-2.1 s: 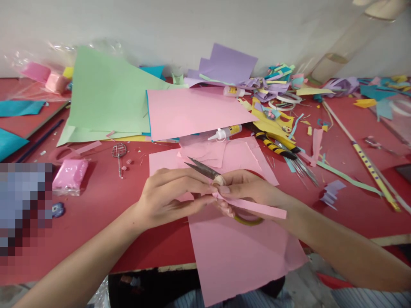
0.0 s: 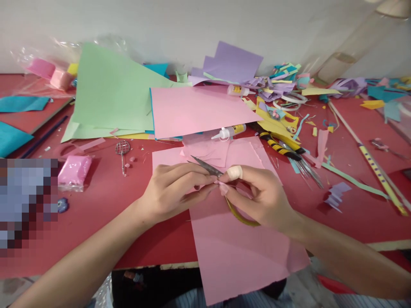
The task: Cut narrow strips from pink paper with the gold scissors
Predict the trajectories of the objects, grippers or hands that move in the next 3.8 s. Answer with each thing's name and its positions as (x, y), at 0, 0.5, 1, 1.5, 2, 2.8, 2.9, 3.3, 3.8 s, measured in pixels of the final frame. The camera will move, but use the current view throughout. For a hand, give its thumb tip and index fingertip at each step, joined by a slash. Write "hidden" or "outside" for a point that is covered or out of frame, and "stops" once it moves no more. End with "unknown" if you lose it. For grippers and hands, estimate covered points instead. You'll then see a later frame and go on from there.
narrow pink paper strip: (220, 182) (221, 182) (220, 182) (220, 179) (249, 199) (196, 225) (193, 219) (202, 223) (223, 244)
left hand: (213, 184)/(212, 185) (211, 180)/(212, 180) (210, 181)/(211, 180) (209, 180)/(209, 180) (211, 182)/(209, 184) (211, 186)/(216, 188) (214, 187)/(219, 187) (223, 193)/(225, 183) (222, 193)/(225, 190)
right hand: (223, 188)/(219, 188) (222, 184)/(218, 184) (219, 182)/(214, 183) (218, 180)/(215, 182) (225, 180)/(218, 183) (219, 186)/(222, 186) (220, 183)/(222, 185) (222, 182)/(225, 184) (224, 187)/(226, 189)

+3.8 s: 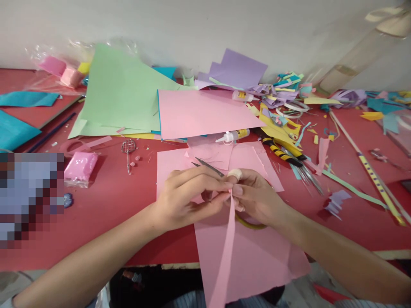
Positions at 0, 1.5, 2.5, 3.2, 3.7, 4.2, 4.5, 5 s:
narrow pink paper strip: (229, 244) (246, 241) (246, 229) (217, 192) (227, 162) (220, 160) (216, 160) (229, 178)
left hand: (229, 194)/(231, 191) (223, 193)/(224, 194) (239, 186)/(246, 183) (217, 163)/(220, 161) (208, 159)/(207, 160) stops
right hand: (231, 188)/(231, 191) (229, 192)/(230, 191) (243, 181)/(238, 181) (221, 160)/(224, 167) (224, 148)/(216, 165) (216, 158)/(215, 166) (213, 158)/(212, 163) (211, 158)/(210, 162)

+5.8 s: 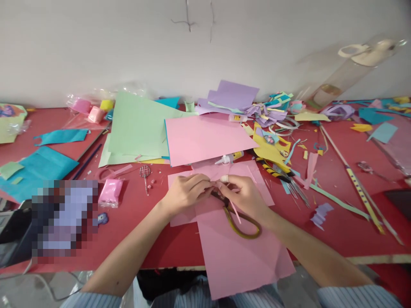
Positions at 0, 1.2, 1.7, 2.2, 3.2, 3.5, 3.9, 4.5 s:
narrow pink paper strip: (232, 205) (215, 188) (214, 187) (215, 185) (215, 185) (215, 185) (215, 184) (232, 200)
right hand: (217, 184)/(216, 191) (218, 189)/(216, 188) (220, 195)/(214, 189) (220, 190)/(218, 191) (218, 190)/(217, 187) (217, 188)/(217, 188) (218, 185)/(217, 188) (218, 183)/(218, 188)

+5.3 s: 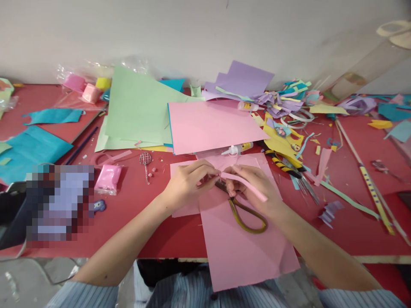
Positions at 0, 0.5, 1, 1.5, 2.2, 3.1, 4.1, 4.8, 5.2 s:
narrow pink paper strip: (244, 182) (236, 191) (238, 183) (234, 185) (249, 178) (250, 180) (250, 184) (246, 202) (228, 192)
left hand: (217, 178)/(219, 176) (219, 182)/(221, 181) (222, 182)/(225, 180) (220, 186)/(225, 184) (217, 180)/(219, 180) (215, 182)/(215, 182) (218, 180)/(218, 179) (221, 192)/(227, 189) (223, 194)/(227, 192)
right hand: (231, 167)/(225, 178) (223, 180)/(224, 182) (225, 180)/(228, 183) (226, 183)/(226, 185) (223, 178)/(225, 187) (226, 177)/(226, 189) (230, 184)/(233, 168) (236, 194)/(231, 196) (235, 197)/(230, 205)

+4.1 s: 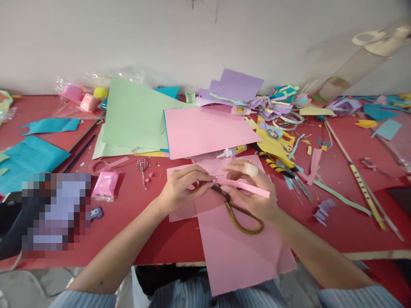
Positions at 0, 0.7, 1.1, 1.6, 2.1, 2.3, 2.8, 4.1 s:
narrow pink paper strip: (243, 186) (239, 204) (222, 195) (252, 217) (253, 207) (252, 201) (249, 190) (246, 192)
left hand: (212, 183)/(213, 181) (216, 195)/(221, 192) (217, 197)/(221, 194) (217, 195)/(219, 193) (217, 190)/(216, 189) (214, 187)/(214, 187) (214, 183)/(214, 180) (212, 183)/(215, 181)
right hand: (224, 186)/(226, 170) (230, 196)/(225, 198) (230, 198)/(224, 206) (229, 201)/(224, 203) (226, 195)/(224, 192) (226, 192)/(226, 187) (222, 184)/(225, 182) (221, 185)/(220, 183)

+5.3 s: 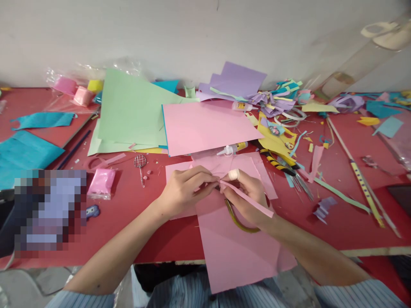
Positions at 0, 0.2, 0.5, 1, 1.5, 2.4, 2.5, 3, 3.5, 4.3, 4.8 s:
narrow pink paper strip: (247, 198) (250, 194) (251, 188) (246, 190) (250, 187) (251, 188) (250, 190) (250, 187) (250, 186) (255, 203) (211, 207)

